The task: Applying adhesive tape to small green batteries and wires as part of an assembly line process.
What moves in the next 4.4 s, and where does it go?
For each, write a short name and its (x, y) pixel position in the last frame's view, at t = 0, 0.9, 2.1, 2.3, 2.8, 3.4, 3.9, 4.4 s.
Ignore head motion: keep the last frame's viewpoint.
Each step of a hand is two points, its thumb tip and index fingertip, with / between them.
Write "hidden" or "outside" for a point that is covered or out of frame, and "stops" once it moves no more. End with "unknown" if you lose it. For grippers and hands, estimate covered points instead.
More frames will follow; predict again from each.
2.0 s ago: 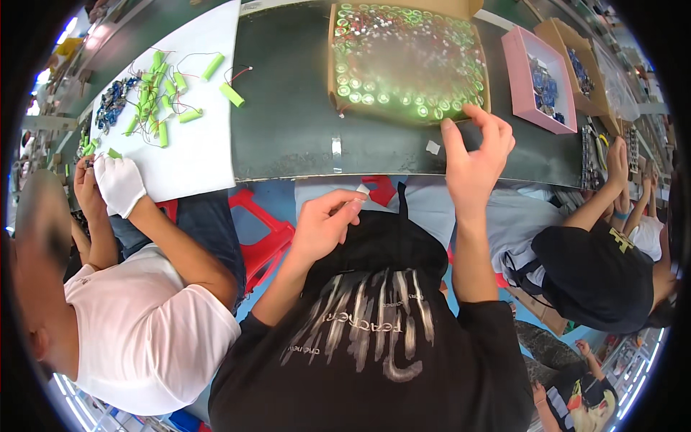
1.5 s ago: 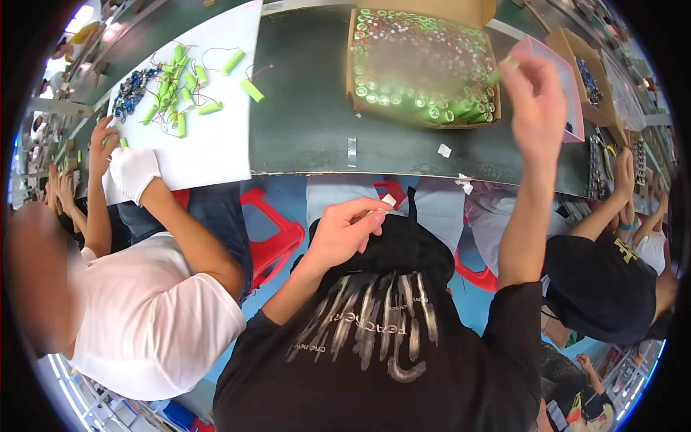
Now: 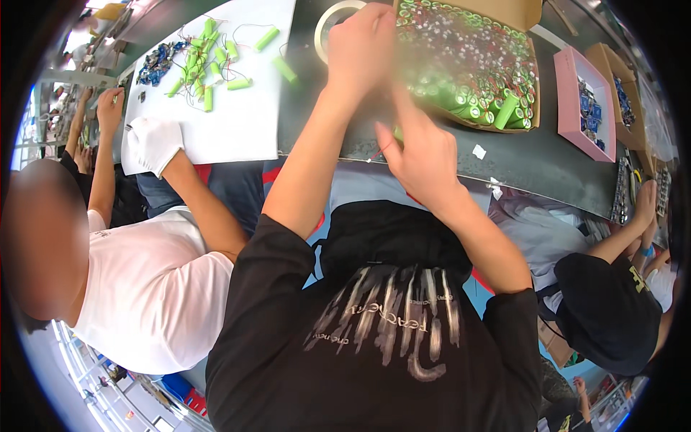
roll of white tape: (339, 30) (341, 32) outside (495, 35) (496, 39) (489, 40) (506, 49) (509, 35)
cardboard box of green batteries: (464, 63) (465, 68) (478, 79) (468, 70) (465, 76) (465, 79) (470, 81) (473, 67)
green battery with wires: (398, 133) (401, 142) (531, 173) (529, 159) hidden hidden hidden (533, 163)
left hand: (395, 18)/(391, 12) (396, 19)/(392, 15) (449, 11)/(443, 1) (543, 73)/(544, 67) (537, 79)/(537, 76) (536, 78)/(535, 74) (543, 87)/(545, 83) (541, 74)/(539, 68)
right hand: (380, 125)/(395, 84) (388, 134)/(402, 119) (511, 152)/(526, 135) (513, 142)/(521, 126) (495, 164)/(503, 156) (508, 143)/(520, 144) (505, 154)/(515, 157) (515, 148)/(521, 142)

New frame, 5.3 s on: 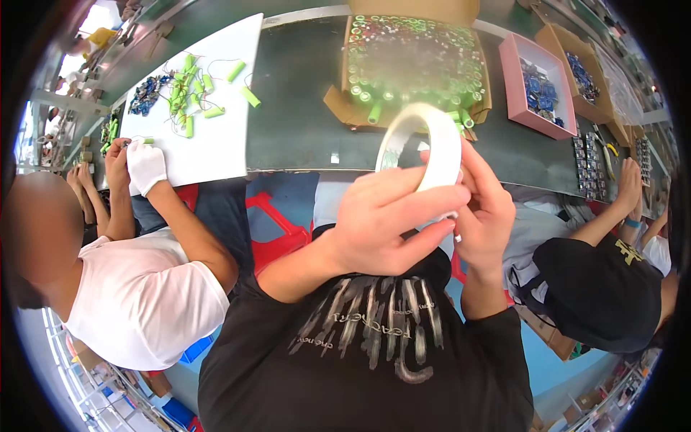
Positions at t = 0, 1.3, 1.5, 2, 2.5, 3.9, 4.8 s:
roll of white tape: (419, 153) (366, 241) (376, 237) (338, 216) hidden (341, 195) (344, 207)
green battery with wires: hidden (412, 229) (411, 231) hidden hidden (273, 75) (273, 75)
green battery with wires: hidden hidden hidden hidden hidden (364, 191) (413, 182)
left hand: (442, 218)/(460, 191) (380, 226)/(380, 245) (388, 229)/(380, 248) (375, 221)/(367, 225) (376, 224)/(376, 226) (362, 211)/(361, 187) (344, 219)/(363, 208)
right hand: (442, 185)/(456, 135) (399, 249)/(382, 198) (392, 243)/(382, 202) (414, 206)/(403, 195) (222, 123)/(240, 88) (364, 205)/(360, 180) (397, 194)/(394, 163)

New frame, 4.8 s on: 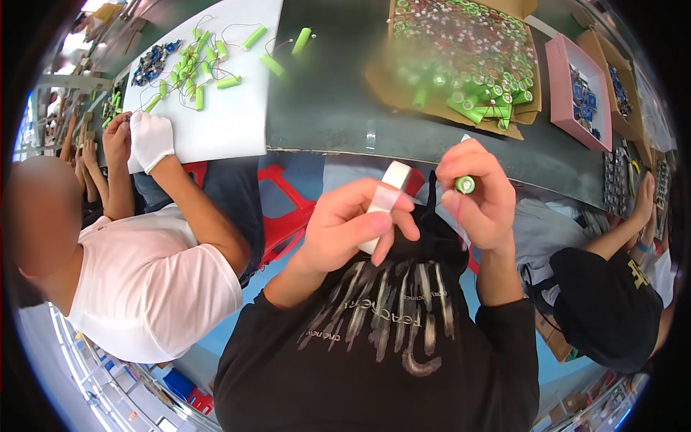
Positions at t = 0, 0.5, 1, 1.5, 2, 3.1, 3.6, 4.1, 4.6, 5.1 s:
roll of white tape: (384, 203) (385, 201) (406, 188) (388, 188) (360, 183) (369, 186) (396, 181) (393, 188) (347, 152) (378, 181)
green battery with wires: (464, 185) (441, 194) (429, 204) (420, 193) (417, 168) hidden hidden hidden hidden hidden
green battery with wires: hidden hidden hidden hidden hidden hidden (478, 116) (501, 21) (408, 176) (448, 150)
left hand: (384, 217)/(406, 206) (397, 197)/(406, 207) (420, 203)/(414, 222) (418, 215)/(410, 225) (390, 197)/(387, 201) (391, 200)/(391, 204) (414, 198)/(414, 203) (407, 206)/(410, 206) (390, 208)/(387, 174) (403, 237)/(408, 230)
right hand: (444, 195)/(446, 161) (424, 204)/(412, 171) (432, 213)/(409, 170) (424, 193)/(417, 175) (422, 149)/(396, 146) outside (472, 131)/(480, 113) (520, 27)/(494, 13) (406, 191)/(385, 161) (443, 156)/(444, 137)

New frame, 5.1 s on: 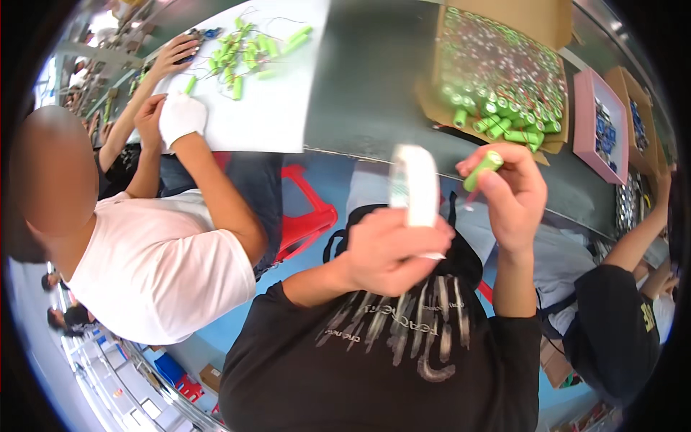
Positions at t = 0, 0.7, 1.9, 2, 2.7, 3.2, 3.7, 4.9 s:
roll of white tape: (416, 192) (400, 215) (421, 209) (421, 236) (385, 192) (390, 193) (409, 187) (424, 206)
green battery with wires: (483, 171) (456, 212) (455, 210) (455, 208) (452, 190) (338, 119) (256, 82) (256, 82)
green battery with wires: (460, 117) (460, 117) (460, 117) (460, 117) (460, 117) (460, 117) (458, 120) (497, 199)
left hand: (432, 248)/(440, 242) (414, 206)/(429, 199) (439, 216)/(434, 232) (439, 222)/(436, 237) (420, 204)/(419, 207) (417, 210)/(418, 210) (418, 211)/(424, 212) (417, 250)/(429, 234)
right hand: (478, 175)/(481, 157) (421, 204)/(424, 194) (442, 209)/(434, 189) (445, 208)/(437, 195) (476, 176)/(429, 177) (263, 90)/(277, 60) (462, 139)/(463, 116) (500, 186)/(492, 178)

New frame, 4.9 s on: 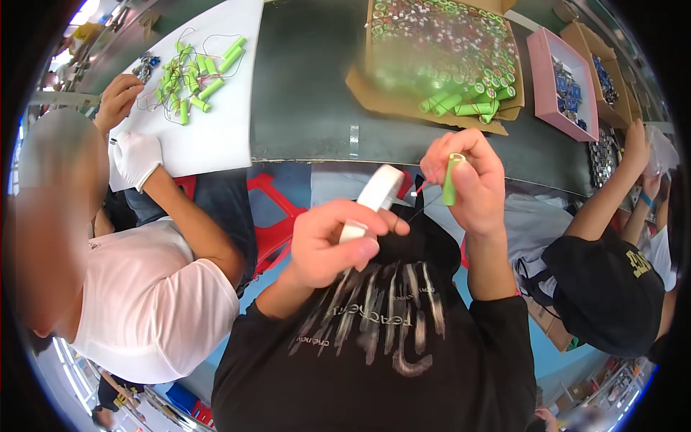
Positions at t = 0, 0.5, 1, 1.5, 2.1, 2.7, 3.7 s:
roll of white tape: (373, 200) (372, 188) (388, 195) (412, 209) (376, 195) (363, 191) (384, 187)
green battery with wires: (451, 179) (448, 179) (444, 209) (435, 217) (408, 197) (378, 176) (215, 109)
left hand: (374, 246)/(382, 227) (372, 206)/(386, 177) (404, 225)/(409, 174) (410, 222)/(410, 234) (404, 217)/(400, 221) (387, 206)/(386, 204) (394, 205)/(399, 205)
right hand: (452, 165)/(443, 158) (437, 191)/(438, 174) (404, 207)/(406, 191) (408, 251)/(407, 187) (403, 200)/(401, 183) (355, 146)/(343, 145) (455, 126)/(452, 103)

